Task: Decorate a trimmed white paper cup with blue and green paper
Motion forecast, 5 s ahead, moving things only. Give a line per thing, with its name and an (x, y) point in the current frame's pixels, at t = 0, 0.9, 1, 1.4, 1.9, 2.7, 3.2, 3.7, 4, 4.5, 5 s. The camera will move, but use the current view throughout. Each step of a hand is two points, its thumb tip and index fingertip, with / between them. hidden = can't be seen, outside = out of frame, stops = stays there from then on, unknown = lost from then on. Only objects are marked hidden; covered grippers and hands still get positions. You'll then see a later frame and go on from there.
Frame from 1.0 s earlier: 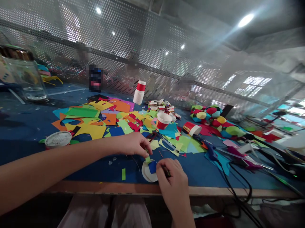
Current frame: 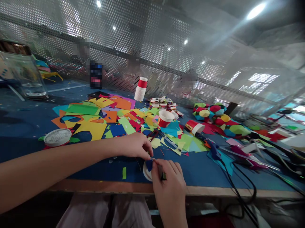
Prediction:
left hand: (152, 160)/(150, 157) (153, 158)/(150, 156) (153, 158)/(150, 157) (153, 160)/(151, 160) (152, 160)/(151, 159) (149, 159)/(153, 157) (150, 159)/(151, 157) (150, 158)/(152, 158) (147, 156)/(151, 159) (146, 152)/(149, 157) (149, 158)/(148, 160)
right hand: (157, 163)/(152, 166) (152, 175)/(149, 168) (152, 176)/(149, 169) (153, 178)/(150, 169) (152, 177)/(151, 169) (152, 177)/(150, 170) (154, 179)/(152, 172) stops

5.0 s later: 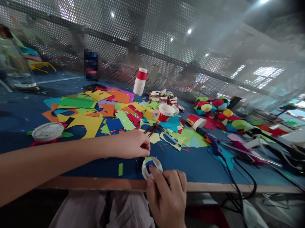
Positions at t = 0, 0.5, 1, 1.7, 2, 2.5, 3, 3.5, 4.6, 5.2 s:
left hand: (147, 154)/(146, 156) (147, 149)/(145, 152) (146, 149)/(146, 154) (145, 151)/(146, 157) (146, 150)/(142, 155) (146, 153)/(143, 156) (144, 150)/(143, 155) (145, 150)/(143, 155) (142, 167)/(144, 177) (137, 171)/(142, 176)
right hand: (151, 176)/(150, 168) (149, 173)/(149, 165) (148, 171)/(148, 164) (148, 170)/(149, 166) (148, 171)/(149, 167) (148, 171)/(149, 164) (148, 172)/(149, 167) (149, 173)/(150, 169) (146, 175)/(150, 172) (161, 195)/(152, 171)

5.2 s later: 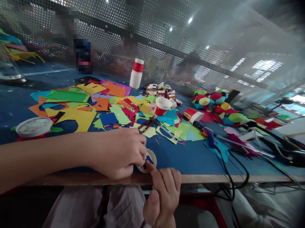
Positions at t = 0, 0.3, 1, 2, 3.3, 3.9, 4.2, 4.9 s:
small blue paper piece: (149, 160) (148, 162) (148, 162) (147, 161) (146, 160) (146, 161) (146, 161) (144, 157)
light green leaf-shaped paper cutout: hidden hidden (155, 178) (146, 172) (149, 167) (152, 169) (155, 163) (146, 170)
left hand: (131, 165)/(137, 169) (134, 170)/(137, 171) (133, 171)/(138, 170) (134, 172)/(138, 168) (133, 174)/(141, 165) (134, 173)/(139, 166) (134, 170)/(139, 167) (132, 171)/(134, 167)
right hand: (154, 188)/(146, 164) (162, 186)/(160, 158) (158, 173)/(154, 181) (154, 172)/(146, 168) (159, 185)/(150, 179) (159, 180)/(153, 177) (164, 170)/(157, 169) (155, 167)/(139, 169)

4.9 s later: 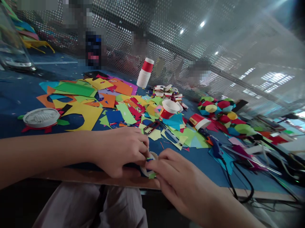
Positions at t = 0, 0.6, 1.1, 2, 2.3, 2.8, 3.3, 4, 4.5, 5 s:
small light green paper cutout: hidden hidden hidden (150, 161) (151, 162) hidden hidden (148, 155) (148, 150) hidden
light green leaf-shaped paper cutout: (152, 175) (151, 178) (152, 179) (152, 183) (152, 186) (152, 184) hidden hidden hidden hidden
left hand: (135, 174)/(138, 170) (134, 171)/(140, 171) (137, 179)/(141, 170) (135, 183)/(145, 173) (135, 185)/(145, 174) (138, 176)/(146, 171) (136, 174)/(146, 168) (146, 150)/(145, 151) (146, 145)/(147, 145) (151, 152)/(153, 146)
right hand: (161, 173)/(144, 173) (156, 166)/(149, 176) (155, 182)/(147, 177) (151, 182)/(147, 178) (153, 182)/(147, 179) (153, 182)/(149, 175) (150, 183)/(147, 171) (148, 184)/(146, 169) (148, 182)/(146, 166) (148, 183)/(146, 170)

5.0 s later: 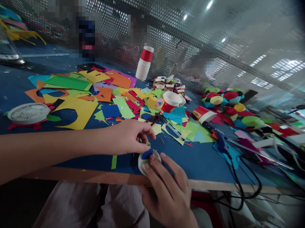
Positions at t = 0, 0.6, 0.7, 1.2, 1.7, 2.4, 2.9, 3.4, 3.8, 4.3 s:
trimmed white paper cup base: (149, 163) (155, 161) (158, 163) stops
small blue paper piece: (147, 154) (129, 154) (126, 154) (110, 153) hidden hidden hidden hidden hidden hidden
larger blue paper rectangle: (111, 111) (111, 111) (111, 111) (111, 111) (111, 111) (111, 111) (109, 107) (110, 102) (110, 97) (115, 111)
small black thread snips: (153, 120) (153, 120) (153, 120) (153, 120) (153, 120) (149, 127) (150, 125) (150, 129) (154, 124) (149, 108)
pale yellow paper scrap: (156, 129) (156, 129) (156, 129) (156, 129) (156, 129) (144, 123) (146, 120) (145, 122) (143, 120) (142, 120)
left hand: (150, 148)/(152, 142) (145, 133)/(145, 134) (138, 131)/(141, 133) (114, 145)/(113, 145) (109, 127)/(111, 129) (112, 118)/(109, 105) (107, 102)/(108, 103) unknown
right hand: (146, 182)/(144, 167) (158, 170)/(151, 172) (158, 169)/(152, 173) (176, 140)/(175, 136) (160, 129)/(144, 119) (155, 130)/(149, 125) (157, 130)/(152, 127) (154, 133)/(155, 134) (157, 129)/(159, 129) (150, 118)/(154, 120)

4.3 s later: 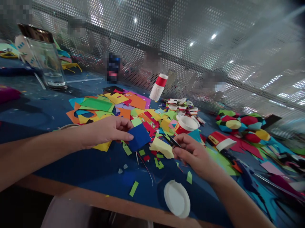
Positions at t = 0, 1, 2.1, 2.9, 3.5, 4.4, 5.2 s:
larger blue paper rectangle: (138, 137) (148, 149) (149, 154) (149, 159) (150, 160) (131, 153) (136, 135)
small black thread snips: (174, 142) (158, 156) (157, 161) (154, 163) (147, 156) (181, 149) (171, 143)
left hand: (136, 141)/(130, 135) (144, 154)/(142, 141) (139, 158)/(156, 137) (139, 166)/(157, 141) (141, 170)/(157, 143) (133, 161)/(136, 147) (140, 132)/(134, 128)
right hand: (170, 147)/(172, 147) (154, 159)/(161, 171) (153, 165)/(165, 178) (150, 167)/(158, 179) (147, 164)/(158, 177) (172, 139)/(168, 146) (161, 142)/(163, 143)

